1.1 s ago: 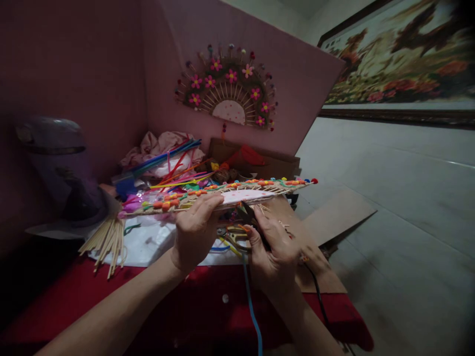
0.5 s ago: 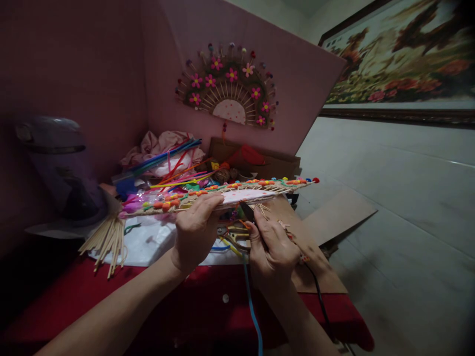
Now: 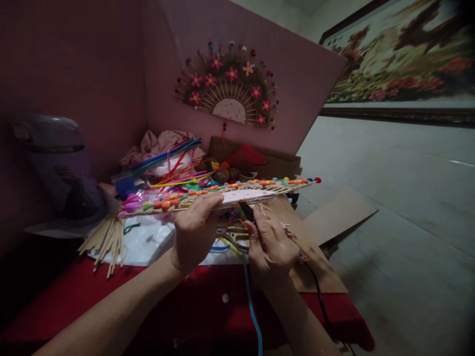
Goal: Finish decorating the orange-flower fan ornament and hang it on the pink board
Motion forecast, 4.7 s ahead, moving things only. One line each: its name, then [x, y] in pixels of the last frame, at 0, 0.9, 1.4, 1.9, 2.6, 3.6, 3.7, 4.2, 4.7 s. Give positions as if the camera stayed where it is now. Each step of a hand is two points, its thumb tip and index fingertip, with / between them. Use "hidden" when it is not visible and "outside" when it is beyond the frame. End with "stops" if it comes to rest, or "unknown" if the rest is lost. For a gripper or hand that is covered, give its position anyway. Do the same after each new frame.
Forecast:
dark thread snips: [249, 215] [252, 216] [250, 214] [251, 215] [252, 216] [253, 217] [254, 218] [254, 218] [256, 241]
right hand: [249, 222]/[254, 205] [249, 224]/[257, 207] [249, 223]/[255, 204] [250, 223]/[252, 208] [250, 224]/[256, 206] [250, 222]/[255, 215] [250, 223]/[255, 216] [249, 225]/[257, 213] [242, 240]/[245, 224]

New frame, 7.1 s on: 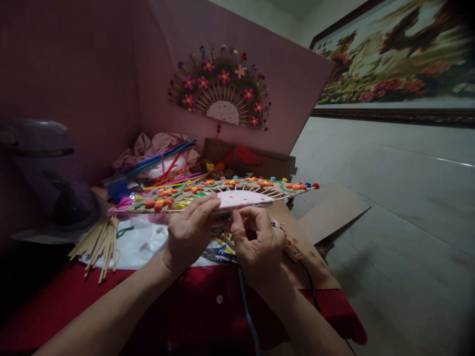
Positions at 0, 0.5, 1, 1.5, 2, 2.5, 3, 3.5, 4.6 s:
right hand: [234, 216]/[239, 216] [234, 218]/[238, 217] [238, 224]/[240, 226] [239, 223]/[237, 225] [239, 217]/[238, 217] [248, 237]/[247, 235] [239, 219]/[238, 218] [241, 227]/[238, 215] [236, 207]/[236, 212]

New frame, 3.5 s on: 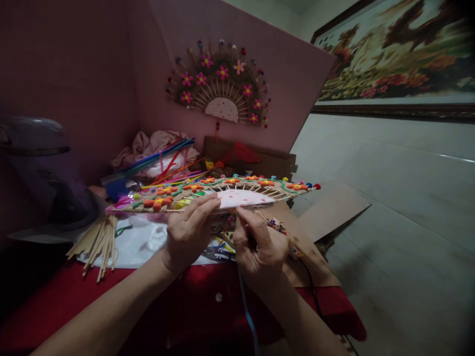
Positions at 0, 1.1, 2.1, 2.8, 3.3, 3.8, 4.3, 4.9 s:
orange-flower fan ornament: [226, 188] [228, 187] [225, 185] [223, 185] [222, 181] [230, 146] [234, 156] [236, 157]
left hand: [210, 210]/[222, 203] [211, 206]/[219, 199] [207, 207]/[219, 200] [207, 210]/[221, 202] [210, 211]/[223, 201] [200, 198]/[198, 190] [223, 211]/[230, 204] [223, 204]/[218, 213]
right hand: [239, 225]/[236, 213] [234, 206]/[235, 210] [236, 205]/[235, 214] [240, 206]/[236, 221] [252, 198]/[241, 197] [248, 182]/[247, 177] [244, 195]/[248, 182] [246, 197]/[250, 184]

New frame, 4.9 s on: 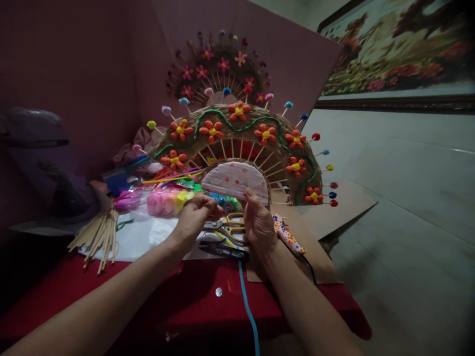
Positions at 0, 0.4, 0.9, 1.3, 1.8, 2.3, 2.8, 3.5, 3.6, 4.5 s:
orange-flower fan ornament: [236, 150] [243, 149] [237, 150] [227, 171] [214, 190] [210, 190] [203, 189] stops
short thin orange ribbon: [220, 208] [208, 197] hidden hidden hidden hidden hidden [217, 203] [224, 205] [225, 206]
left hand: [223, 198]/[218, 208] [216, 207]/[216, 202] [223, 196]/[222, 194] [233, 211]/[231, 217] [229, 216]/[231, 223] [230, 220]/[234, 227] [237, 220]/[226, 241] [220, 203]/[217, 200] [228, 212]/[228, 205] [223, 207]/[224, 213]
right hand: [247, 191]/[250, 178] [252, 189]/[257, 175] [249, 190]/[254, 176] [238, 195]/[239, 190] [231, 197]/[227, 202] unknown

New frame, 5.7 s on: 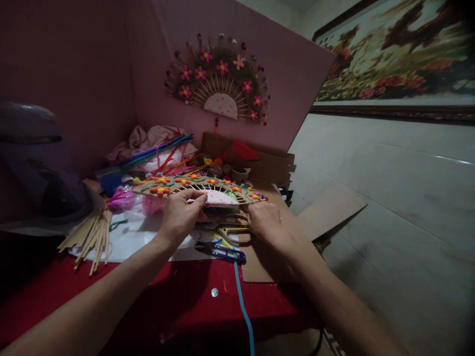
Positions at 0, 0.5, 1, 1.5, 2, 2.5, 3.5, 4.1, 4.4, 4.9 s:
right hand: [247, 214]/[250, 216] [214, 224]/[212, 225] [211, 220]/[207, 222] [215, 225]/[208, 221] [228, 197]/[230, 195] [228, 209]/[233, 211] [215, 213]/[210, 215] stops

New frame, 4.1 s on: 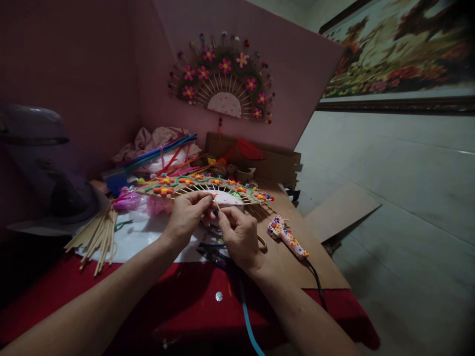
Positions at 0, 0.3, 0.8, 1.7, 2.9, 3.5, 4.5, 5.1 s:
short thin orange ribbon: [215, 199] [216, 199] [216, 201] [222, 202] [220, 200] [223, 202] stops
left hand: [219, 197]/[218, 203] [219, 197]/[218, 202] [218, 199]/[217, 202] [222, 206]/[224, 208] [219, 200]/[219, 200] [220, 205]/[224, 205] [224, 211]/[227, 212] [226, 204]/[226, 210]
right hand: [220, 214]/[214, 217] [220, 213]/[214, 216] [221, 212]/[217, 215] [227, 209]/[224, 210] [226, 211]/[223, 212] [227, 209]/[223, 210] [231, 204]/[230, 206] [231, 204]/[227, 206]

